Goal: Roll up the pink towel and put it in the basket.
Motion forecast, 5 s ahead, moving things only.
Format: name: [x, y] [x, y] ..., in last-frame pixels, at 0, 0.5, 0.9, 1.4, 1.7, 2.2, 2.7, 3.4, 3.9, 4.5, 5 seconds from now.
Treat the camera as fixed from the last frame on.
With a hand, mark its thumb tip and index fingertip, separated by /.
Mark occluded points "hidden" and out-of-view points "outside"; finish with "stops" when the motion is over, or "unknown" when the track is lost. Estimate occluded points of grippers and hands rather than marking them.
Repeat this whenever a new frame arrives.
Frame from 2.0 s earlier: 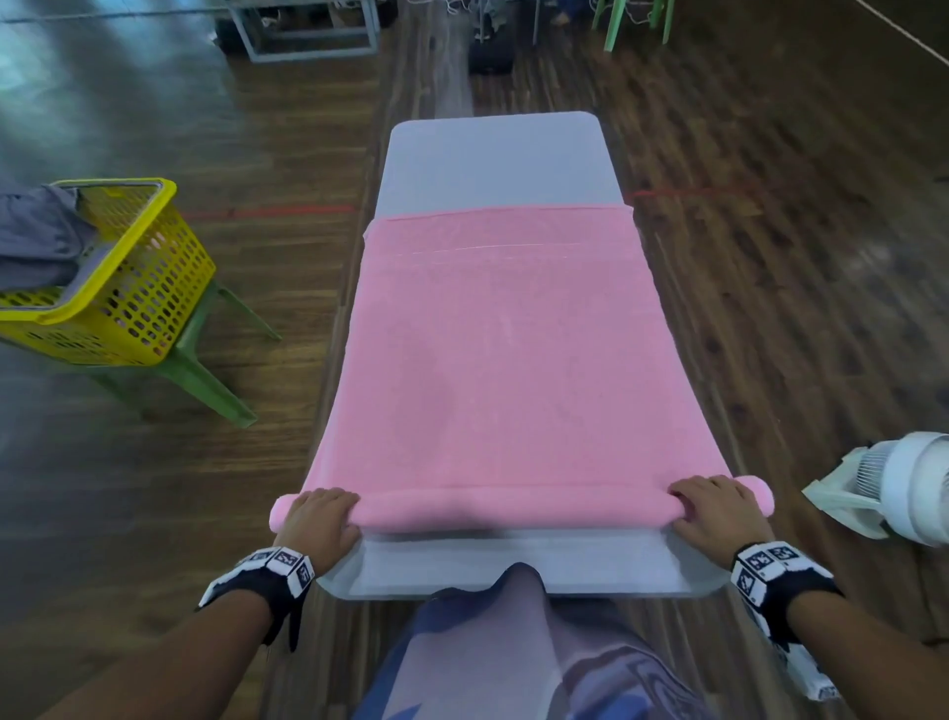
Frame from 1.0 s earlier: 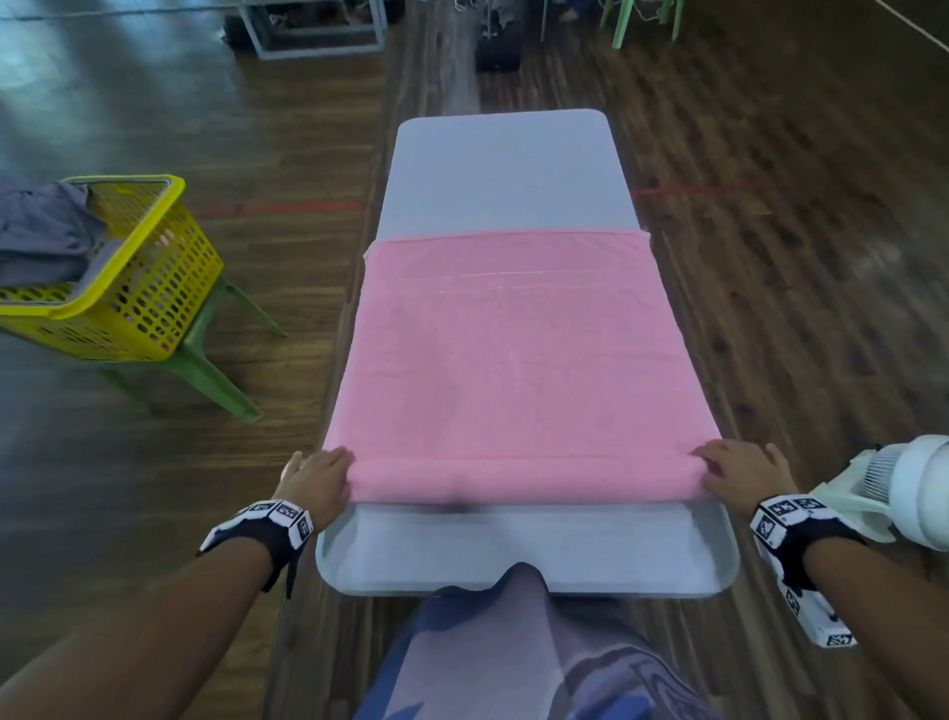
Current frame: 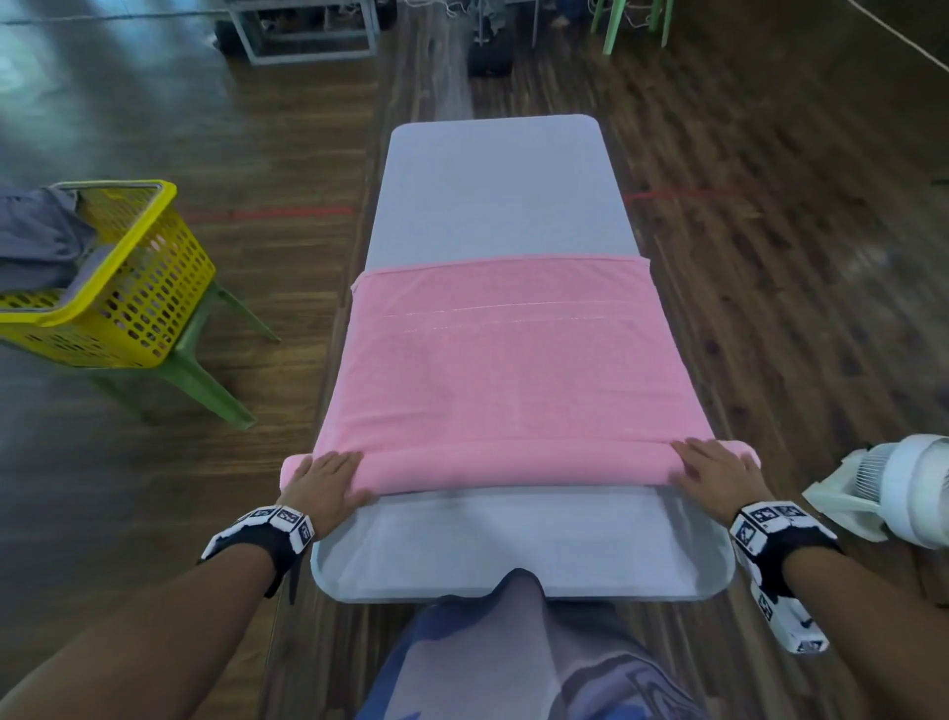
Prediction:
pink towel: [513, 379] [515, 390] [516, 407] [516, 397] [517, 394] [517, 391] [515, 381] [513, 379] [518, 433] [515, 434] [516, 425]
left hand: [367, 487]/[360, 448] [366, 504]/[365, 463] [383, 518]/[378, 488] [380, 483]/[381, 480] [379, 489]/[384, 475] [374, 501]/[389, 478] [384, 453]/[390, 451] [378, 475]/[394, 451] [381, 525]/[390, 509] [414, 498]/[408, 470] [408, 452]/[405, 433]
right hand: [677, 472]/[674, 441] [670, 502]/[665, 461] [653, 530]/[651, 489] [652, 471]/[642, 462] [650, 455]/[642, 453] [649, 470]/[641, 458] [645, 434]/[637, 425] [638, 460]/[634, 433] [655, 503]/[644, 492] [624, 484]/[619, 459] [631, 436]/[617, 421]

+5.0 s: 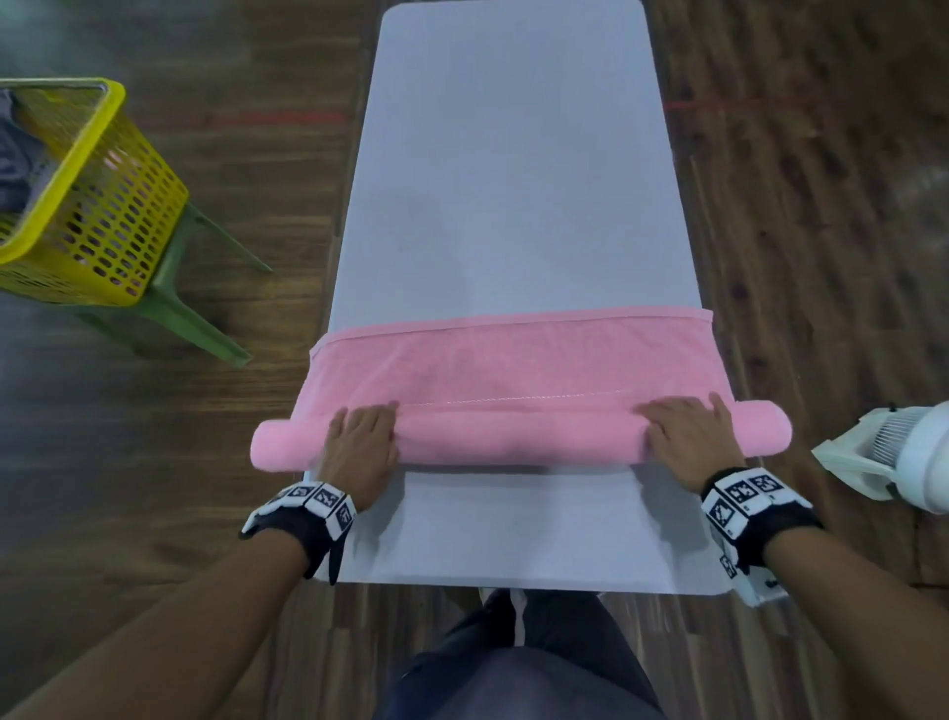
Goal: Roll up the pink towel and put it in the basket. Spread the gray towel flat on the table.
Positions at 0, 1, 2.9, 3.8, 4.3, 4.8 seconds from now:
pink towel: [519, 407] [519, 352] hidden hidden hidden hidden
left hand: [395, 436]/[393, 410] [367, 376]/[353, 336] unknown
right hand: [649, 424]/[634, 404] [651, 367]/[657, 327] unknown

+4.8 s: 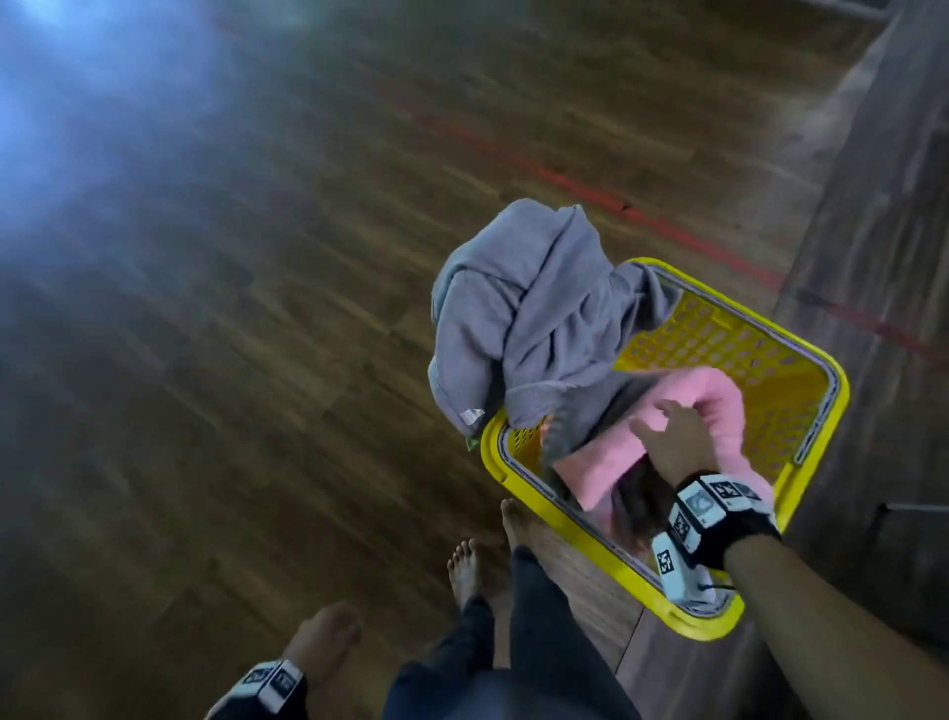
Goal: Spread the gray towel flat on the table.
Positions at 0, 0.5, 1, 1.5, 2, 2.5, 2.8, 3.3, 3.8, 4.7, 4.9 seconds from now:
gray towel: [537, 309] [537, 301] [532, 312] [551, 293] [361, 157] outside outside [121, 544] [74, 473] [58, 579] [87, 566]

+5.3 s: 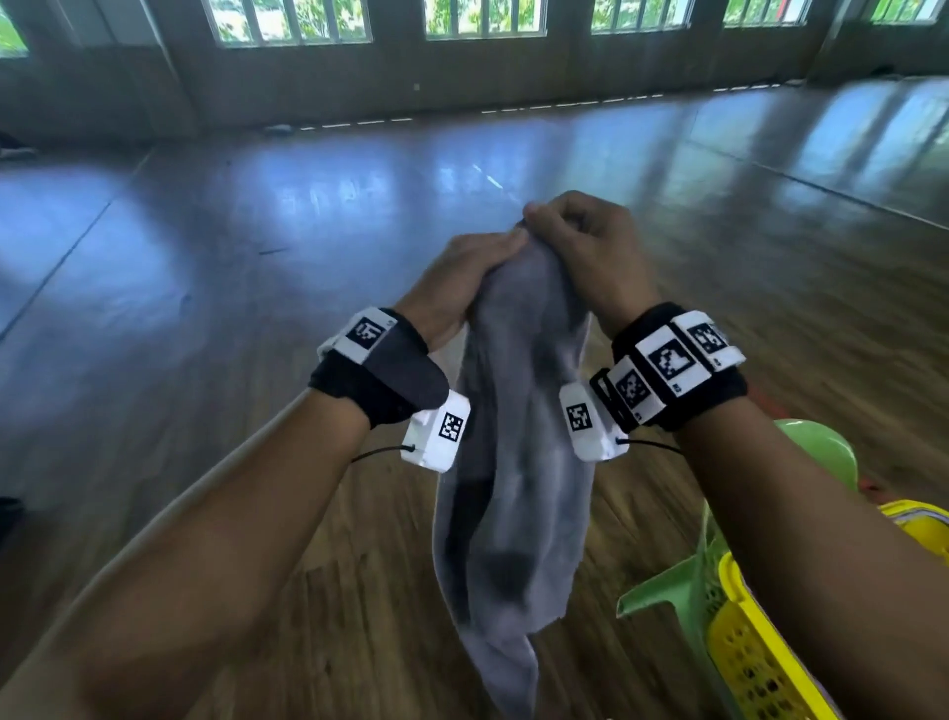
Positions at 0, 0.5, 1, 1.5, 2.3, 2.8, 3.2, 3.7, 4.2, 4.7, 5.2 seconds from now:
gray towel: [516, 453] [506, 449] [502, 456] [502, 453] [507, 431] [516, 446] [502, 451] [515, 449] [522, 439] [516, 439] [498, 428]
left hand: [526, 233]/[543, 257] [492, 203]/[504, 256] [503, 231]/[515, 251] [510, 236]/[526, 257] [490, 216]/[490, 237] [530, 259]/[537, 278] [523, 252]/[529, 269] [537, 254]/[540, 270] [527, 227]/[527, 253] [512, 198]/[513, 221] [504, 163]/[493, 214]
right hand: [528, 205]/[535, 244] [525, 258]/[547, 304] [520, 228]/[544, 276] [520, 228]/[543, 271] [526, 242]/[554, 283] [529, 228]/[553, 274] [532, 242]/[541, 263] [542, 245]/[543, 249] [528, 246]/[533, 250] [524, 225]/[527, 256] [530, 245]/[532, 275]

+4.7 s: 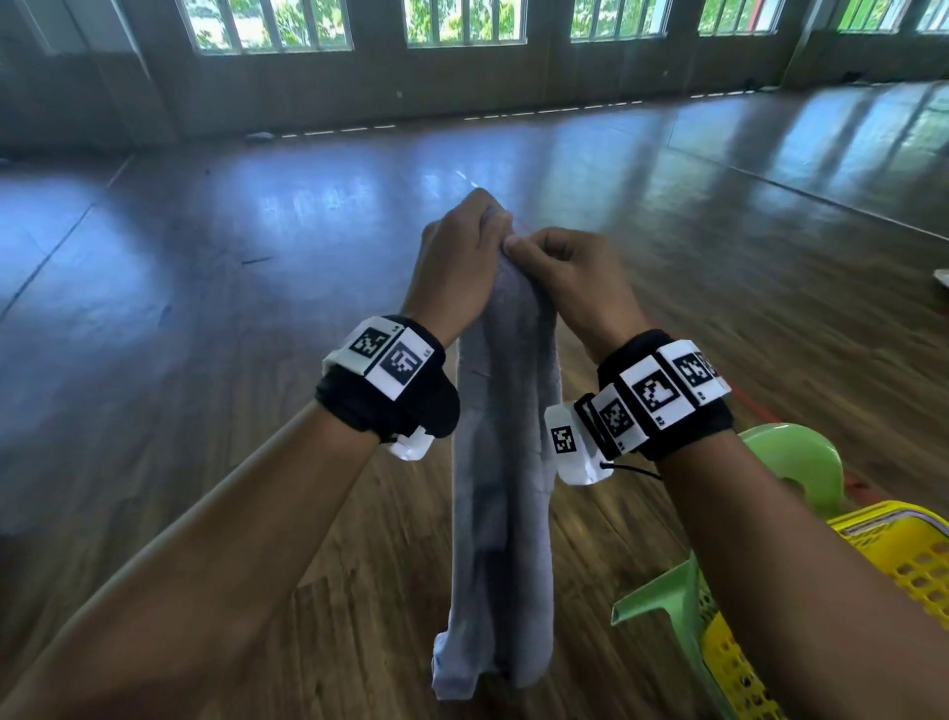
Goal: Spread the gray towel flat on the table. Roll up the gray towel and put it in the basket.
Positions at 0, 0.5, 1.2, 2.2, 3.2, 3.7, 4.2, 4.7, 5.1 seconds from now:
gray towel: [504, 460] [486, 450] [502, 468] outside hidden outside hidden hidden hidden
left hand: [495, 214]/[496, 238] [486, 180]/[476, 231] [476, 243]/[469, 263] outside unknown
right hand: [507, 241]/[512, 272] [514, 262]/[517, 293] [522, 315]/[522, 342] outside unknown

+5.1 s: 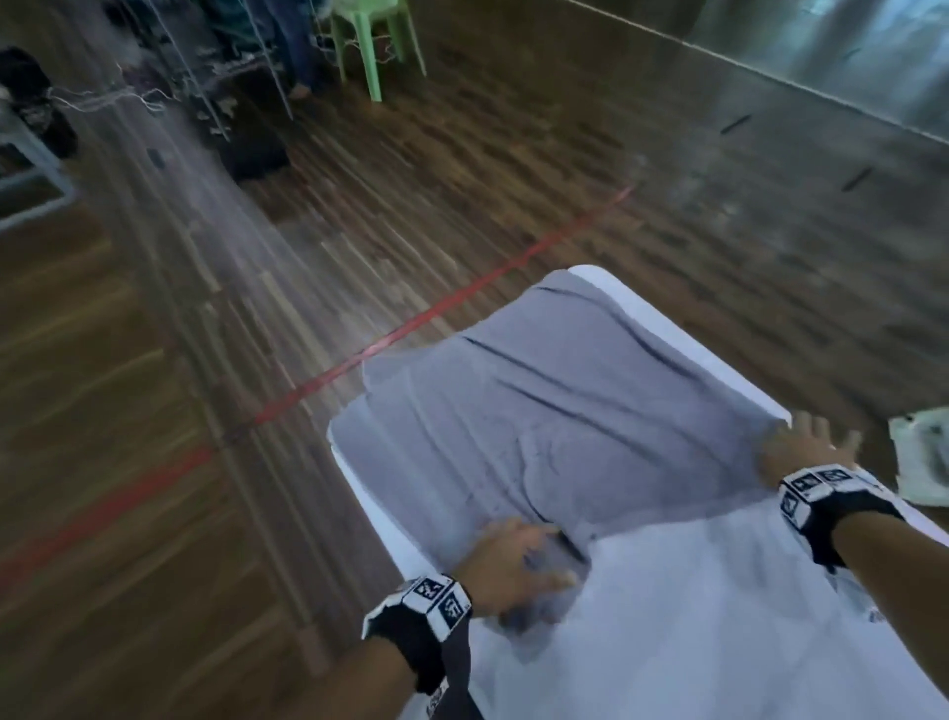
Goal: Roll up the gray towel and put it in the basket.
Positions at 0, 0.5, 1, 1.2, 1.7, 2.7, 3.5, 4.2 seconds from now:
gray towel: [549, 423] [589, 474] [798, 660] outside outside outside outside [635, 591]
left hand: [576, 576]/[563, 547] [630, 643]/[571, 548] outside outside outside outside outside [338, 512]/[367, 499]
right hand: [768, 442]/[775, 433] [687, 557]/[700, 495] outside outside outside outside outside [429, 673]/[446, 629]

